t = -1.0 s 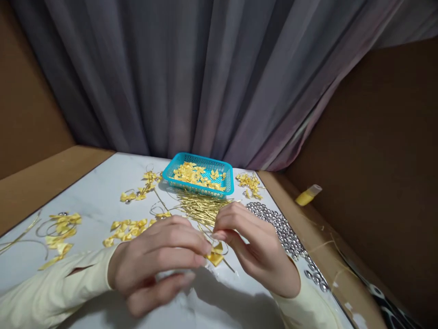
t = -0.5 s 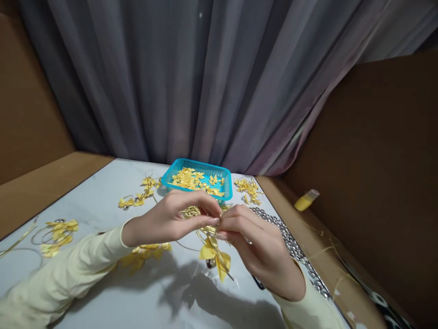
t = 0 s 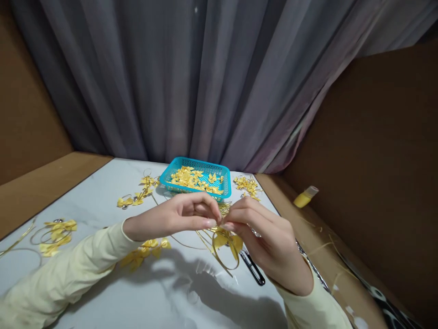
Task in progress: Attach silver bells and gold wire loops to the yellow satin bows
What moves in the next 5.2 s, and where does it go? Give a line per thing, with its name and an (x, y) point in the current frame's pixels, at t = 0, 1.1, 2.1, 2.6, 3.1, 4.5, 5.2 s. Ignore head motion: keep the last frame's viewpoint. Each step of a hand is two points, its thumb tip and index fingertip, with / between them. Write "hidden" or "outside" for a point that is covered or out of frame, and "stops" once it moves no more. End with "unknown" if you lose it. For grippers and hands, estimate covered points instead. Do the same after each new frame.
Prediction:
yellow satin bow with silver bell and gold loop: (227, 240) (206, 235) (209, 266) (222, 257) (219, 255) (211, 265) (202, 259)
left hand: (215, 223)/(219, 220) (216, 216)/(221, 217) (197, 258)/(223, 274) (210, 248)/(219, 257) (190, 255)/(225, 247) (204, 248)/(212, 258) (199, 243)/(200, 255)
right hand: (230, 222)/(225, 230) (224, 225)/(224, 233) (226, 234)/(223, 245) (227, 235)/(233, 250) (225, 230)/(228, 243) (229, 252)/(219, 263) (220, 246)/(210, 260)

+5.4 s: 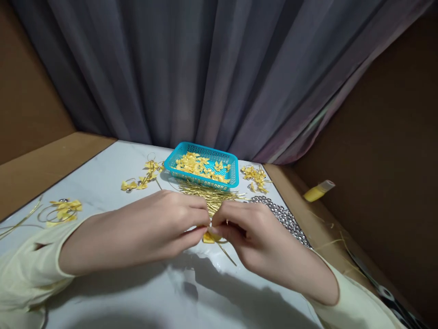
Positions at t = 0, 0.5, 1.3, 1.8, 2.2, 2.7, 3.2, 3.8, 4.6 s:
yellow satin bow with silver bell and gold loop: (211, 237) (207, 257) (197, 253) (198, 250) (197, 253) (197, 250) stops
left hand: (202, 228)/(206, 241) (193, 246)/(193, 258) (189, 251)/(185, 264) (187, 255)/(183, 266) (188, 255)/(182, 267) (188, 255)/(184, 267) (186, 255)/(180, 263) (186, 255)/(179, 262) (187, 257)/(186, 270)
right hand: (222, 225)/(220, 242) (209, 253)/(217, 250) (199, 258)/(193, 248) (200, 259)/(200, 243) (200, 259)/(200, 253) (201, 259)/(200, 258) (206, 256)/(200, 259) stops

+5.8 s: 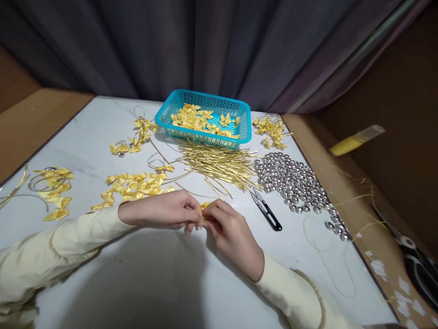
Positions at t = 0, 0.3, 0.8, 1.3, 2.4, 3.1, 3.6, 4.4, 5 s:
yellow satin bow with silver bell and gold loop: (204, 209) (204, 211) (207, 217) (205, 212) (194, 219) (194, 219) (195, 220) (195, 220) (191, 215)
left hand: (199, 219)/(198, 230) (195, 211)/(199, 216) (202, 224)/(221, 200) (208, 213)/(217, 213) (202, 220)/(174, 227) (198, 219)/(182, 227) (201, 219)/(186, 229) (202, 221)/(186, 229) (195, 215)/(182, 226)
right hand: (207, 219)/(201, 222) (204, 220)/(200, 225) (207, 207)/(207, 214) (214, 208)/(213, 209) (218, 201)/(215, 212) (220, 225)/(208, 221) (220, 214)/(222, 232) (220, 212)/(229, 242) (223, 193)/(213, 204)

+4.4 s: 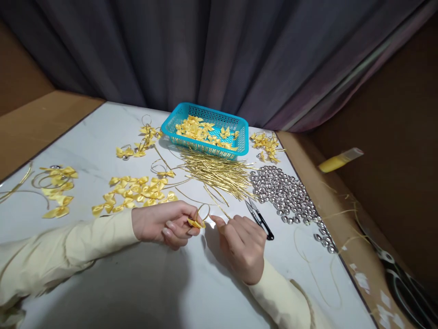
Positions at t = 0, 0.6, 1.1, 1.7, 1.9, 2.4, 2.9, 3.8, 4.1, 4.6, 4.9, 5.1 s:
yellow satin bow with silver bell and gold loop: (196, 223) (192, 218) (191, 225) (195, 227) (200, 240) (210, 232) (219, 232) (218, 222) (217, 220) (216, 222) (214, 213) (214, 214)
left hand: (202, 224)/(188, 231) (196, 218)/(184, 227) (195, 224)/(175, 228) (199, 227)/(184, 234) (203, 233)/(200, 255) (209, 235)/(208, 232) (210, 223)/(214, 225) (213, 223)/(222, 221) (213, 219)/(217, 217) (210, 216)/(218, 213) (209, 212)/(215, 211) (210, 207)/(213, 207)
right hand: (219, 217)/(226, 245) (223, 199)/(212, 210) (206, 232)/(205, 247) (215, 224)/(210, 231) (216, 225)/(211, 231) (215, 228)/(211, 234) (221, 220)/(217, 228) (226, 212)/(221, 218) (224, 211)/(221, 218) (224, 207)/(221, 216) stops

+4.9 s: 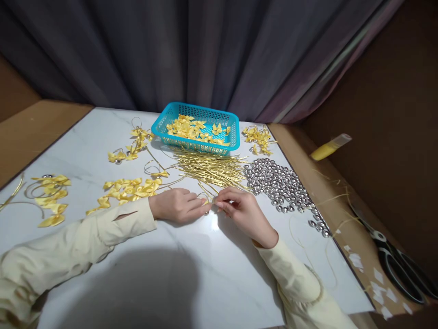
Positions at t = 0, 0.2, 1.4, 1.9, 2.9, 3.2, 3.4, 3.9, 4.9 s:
yellow satin bow with silver bell and gold loop: (207, 208) (207, 209) (206, 215) (203, 215) (188, 245) (186, 243) (186, 241) (200, 221) (203, 227)
left hand: (203, 207)/(208, 206) (203, 203)/(206, 202) (202, 211)/(209, 211) (202, 211)/(204, 213) (189, 238)/(189, 251) (184, 235)/(185, 245) (178, 220)/(181, 230) (193, 221)/(198, 224) (197, 222)/(201, 221)
right hand: (218, 201)/(215, 208) (218, 201)/(214, 207) (215, 204)/(212, 209) (217, 210)/(210, 216) (202, 236)/(195, 245) (203, 234)/(196, 243) (205, 230)/(199, 237) (208, 215)/(205, 222) (208, 213)/(205, 220)

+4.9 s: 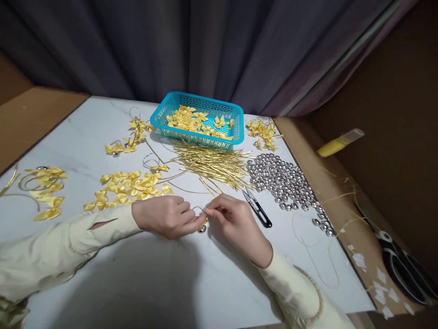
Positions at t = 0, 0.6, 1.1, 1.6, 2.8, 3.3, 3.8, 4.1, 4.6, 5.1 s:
yellow satin bow with silver bell and gold loop: (203, 224) (201, 231) (193, 235) (187, 241) (198, 221) (199, 238) (198, 236) (198, 242) (197, 246) (197, 235)
left hand: (197, 219)/(201, 217) (194, 221)/(190, 227) (191, 226)/(194, 237) (187, 231)/(186, 239) (183, 226)/(185, 231) (186, 246)/(195, 238) (186, 252)/(196, 243) (184, 250)/(195, 242) (184, 254)/(195, 246) (180, 247)/(193, 240)
right hand: (209, 209)/(206, 217) (209, 217)/(205, 225) (219, 234)/(205, 237) (195, 231)/(198, 240) (212, 219)/(197, 219) (211, 225)/(192, 230) (210, 226)/(191, 233) (210, 228)/(194, 233) (205, 226)/(196, 236) (212, 228)/(196, 233)

